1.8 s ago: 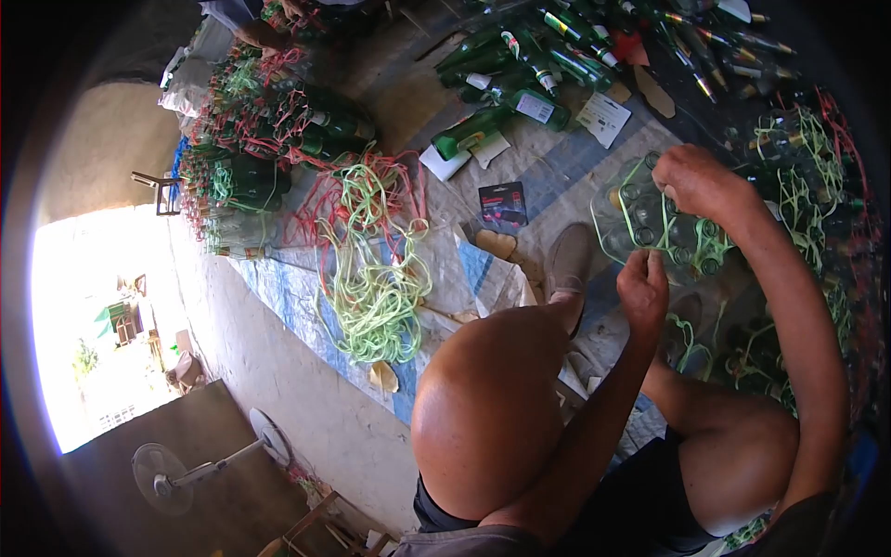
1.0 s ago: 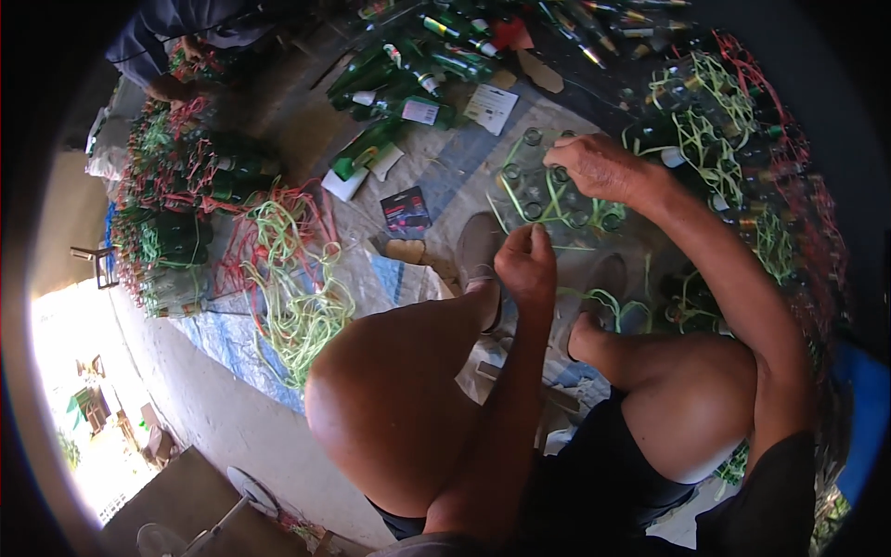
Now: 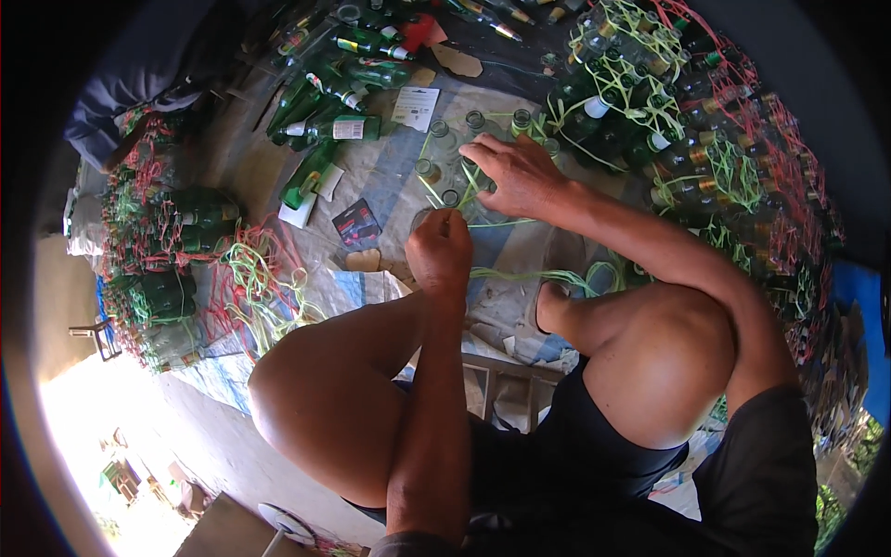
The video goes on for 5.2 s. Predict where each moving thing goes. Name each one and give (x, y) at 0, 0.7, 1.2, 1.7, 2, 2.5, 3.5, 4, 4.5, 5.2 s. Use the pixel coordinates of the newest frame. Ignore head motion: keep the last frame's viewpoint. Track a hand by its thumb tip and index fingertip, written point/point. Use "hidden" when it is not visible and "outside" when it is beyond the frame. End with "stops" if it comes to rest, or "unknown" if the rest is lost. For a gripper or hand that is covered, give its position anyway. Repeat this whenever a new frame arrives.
bundle of clear glass bottles: (473, 164) (466, 167) (468, 165) (474, 162) (473, 162) (482, 157) (502, 166) stops
light green plastic string: (462, 199) (441, 182) (447, 188) (450, 192) (451, 193) (471, 197) (491, 204) (487, 204) (481, 208) (477, 209)
left hand: (450, 212)/(454, 213) (432, 187)/(427, 182) (429, 194)/(422, 193) (428, 197)/(426, 197) (430, 199)/(431, 198) (451, 210)/(453, 208) (480, 215)/(476, 212) (474, 215)/(475, 211) (477, 216)/(476, 215) (471, 205)/(468, 214)
right hand: (485, 189)/(470, 153) (483, 190)/(463, 156) (490, 189)/(472, 156) (528, 196)/(534, 179) (522, 202)/(535, 184) (539, 180)/(548, 166) (579, 198)/(581, 184) (584, 188)/(576, 183) (496, 193)/(479, 198) (508, 198)/(487, 210)

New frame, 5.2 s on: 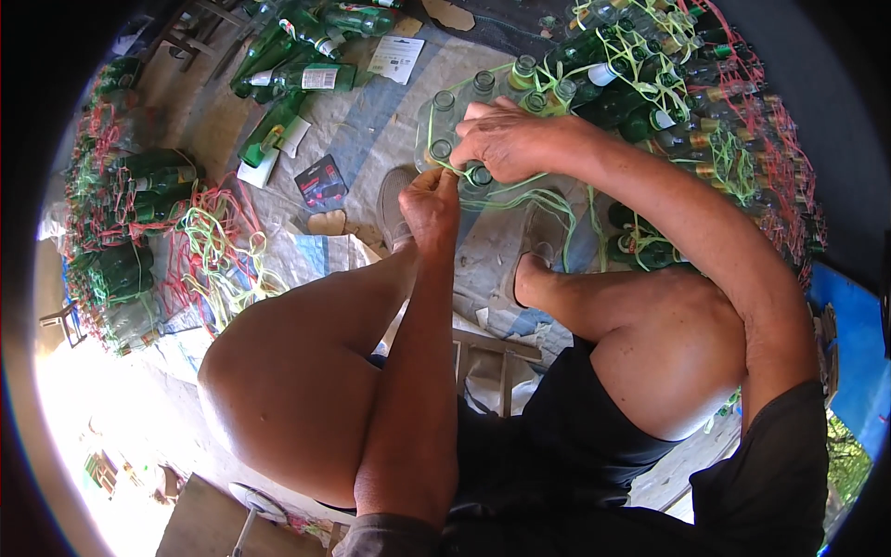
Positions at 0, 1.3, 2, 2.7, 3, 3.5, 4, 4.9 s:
light green plastic string: (461, 170) (478, 150) (466, 154) (457, 157) (456, 159) (488, 180) (514, 196) (504, 196)
left hand: (454, 165)/(450, 174) (464, 164)/(466, 174) (435, 168)/(435, 167) (432, 161)/(427, 138) (429, 163)/(429, 143) (462, 191)/(456, 173) (490, 213)/(482, 199) (490, 200)/(482, 198)
right hand: (499, 160)/(473, 172) (510, 106)/(516, 109) (523, 113)/(516, 109) (462, 188)/(479, 166) (468, 186)/(479, 178) (512, 201)/(515, 188) (536, 204)/(533, 192) (511, 200)/(510, 189)

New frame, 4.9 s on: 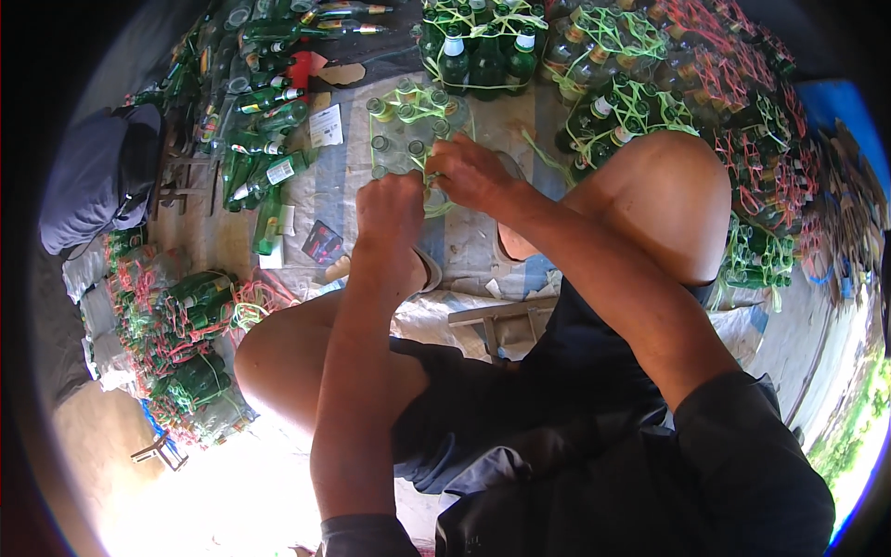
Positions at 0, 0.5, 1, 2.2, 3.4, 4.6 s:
light green plastic string: (426, 181) (418, 176) (420, 183) (401, 203) (388, 202) (411, 184)
left hand: (417, 189)/(411, 191) (408, 177)/(401, 181) (403, 187)/(399, 189) (401, 209)/(400, 206) (390, 201)/(393, 203) (407, 190)/(407, 194)
right hand: (437, 180)/(431, 173) (438, 182)/(431, 179) (438, 184)/(437, 182) (413, 196)/(411, 196) (400, 197)/(402, 196) (432, 180)/(428, 170)

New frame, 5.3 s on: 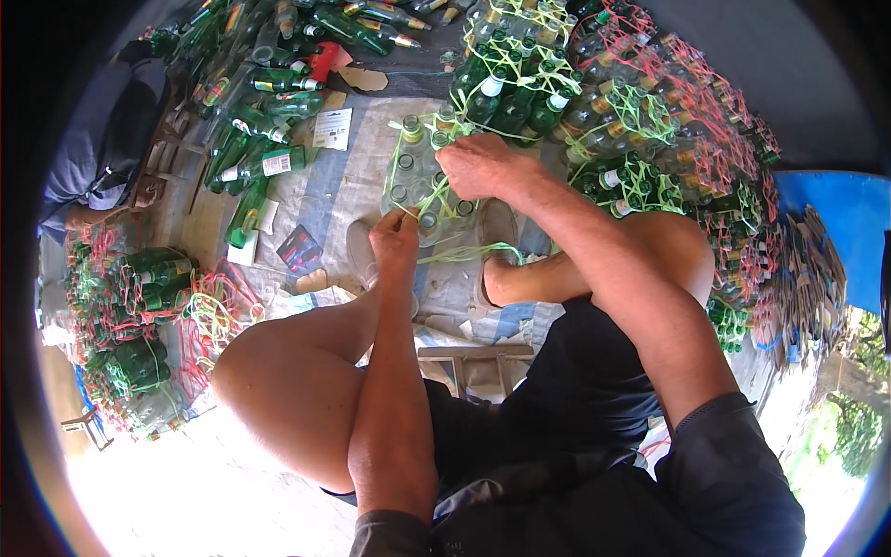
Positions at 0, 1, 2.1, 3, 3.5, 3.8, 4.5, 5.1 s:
light green plastic string: (430, 201) (430, 194) (405, 202) (398, 199) (390, 200) (405, 202) (413, 202) (415, 202)
cigarette: hidden hidden (363, 165) hidden hidden (625, 295) (590, 274) hidden
left hand: (414, 211)/(418, 216) (414, 216)/(422, 215) (383, 211)/(383, 223) (379, 199)/(377, 212) (379, 204)/(376, 216) (395, 212)/(392, 222) (400, 211)/(393, 222) (396, 214)/(381, 197)
right hand: (465, 177)/(463, 174) (459, 168)/(453, 167) (407, 242)/(406, 218) unknown

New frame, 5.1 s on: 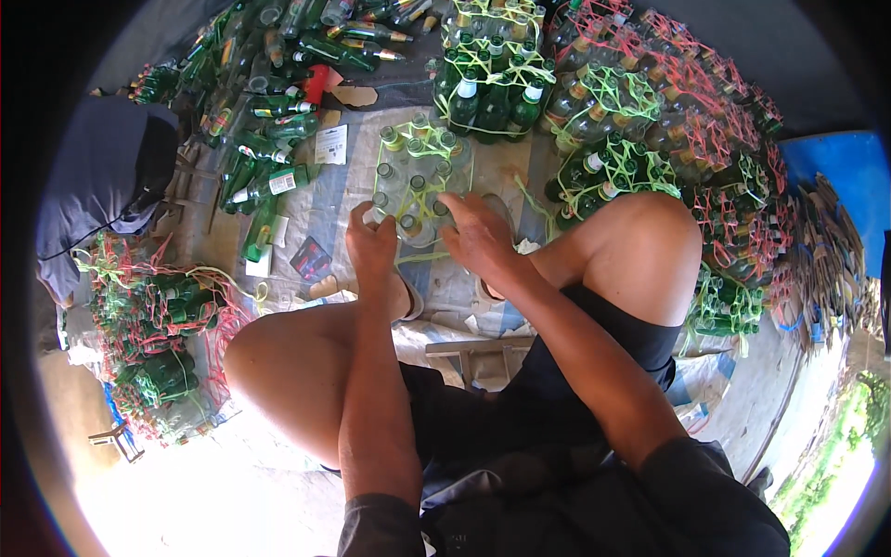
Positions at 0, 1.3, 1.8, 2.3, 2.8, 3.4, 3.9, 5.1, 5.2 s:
bundle of clear glass bottles: (420, 178) (415, 188) (420, 197) (415, 195) (409, 187) (411, 193) (411, 199) (399, 191) (399, 191)
light green plastic string: (404, 206) (414, 216) (430, 226) (427, 228) (421, 221) (417, 226) (392, 232) (398, 232) (399, 230)
left hand: (386, 219)/(372, 205) (398, 231)/(390, 214) (417, 243)/(407, 228) (419, 243)/(404, 226) (408, 233)/(401, 236) (404, 222)/(397, 222) (388, 235)/(386, 237) (395, 228)/(392, 232) (396, 228)/(392, 233)
right hand: (446, 229)/(446, 198) (465, 215)/(448, 198) (478, 208)/(454, 199) (441, 234)/(429, 199) (438, 232)/(425, 195) (438, 229)/(425, 199) (437, 228)/(427, 193) (422, 225)/(403, 230) (426, 228)/(409, 235)

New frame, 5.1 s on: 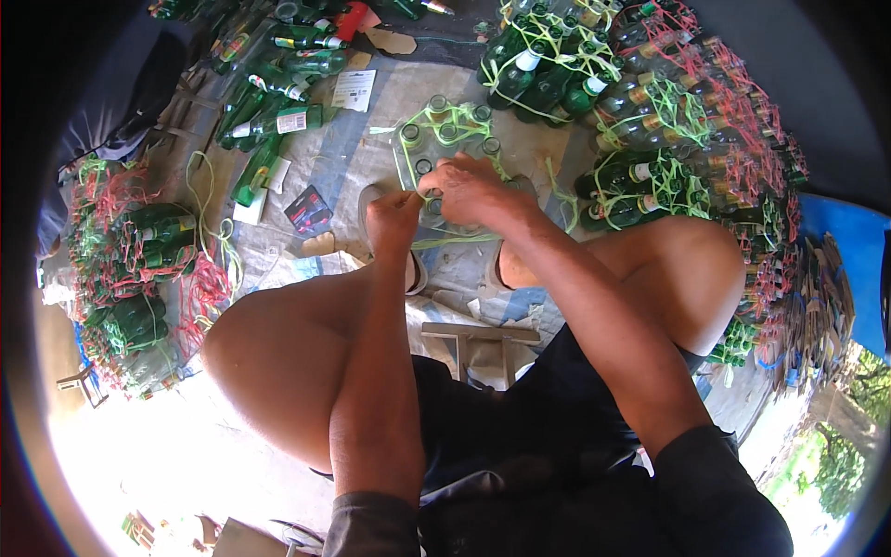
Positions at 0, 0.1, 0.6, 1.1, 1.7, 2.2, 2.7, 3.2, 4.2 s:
light green plastic string: (423, 198) (425, 197) (419, 196) (426, 193) (438, 185) (456, 178) (461, 175) (463, 174) (464, 164)
left hand: (419, 193)/(413, 197) (419, 193)/(413, 197) (413, 191)/(408, 193) (419, 192)/(416, 194) (431, 177)/(419, 199) (431, 174)/(426, 193) (430, 178)/(428, 193) (434, 181)/(439, 183) (428, 177)/(434, 184)
right hand: (455, 196)/(431, 198) (458, 201)/(437, 205) (459, 201)/(425, 202) (451, 198)/(441, 196) (465, 190)/(462, 182) (491, 170)/(497, 169) (499, 161)/(504, 160) (498, 159)/(502, 157) (493, 150)/(493, 147)

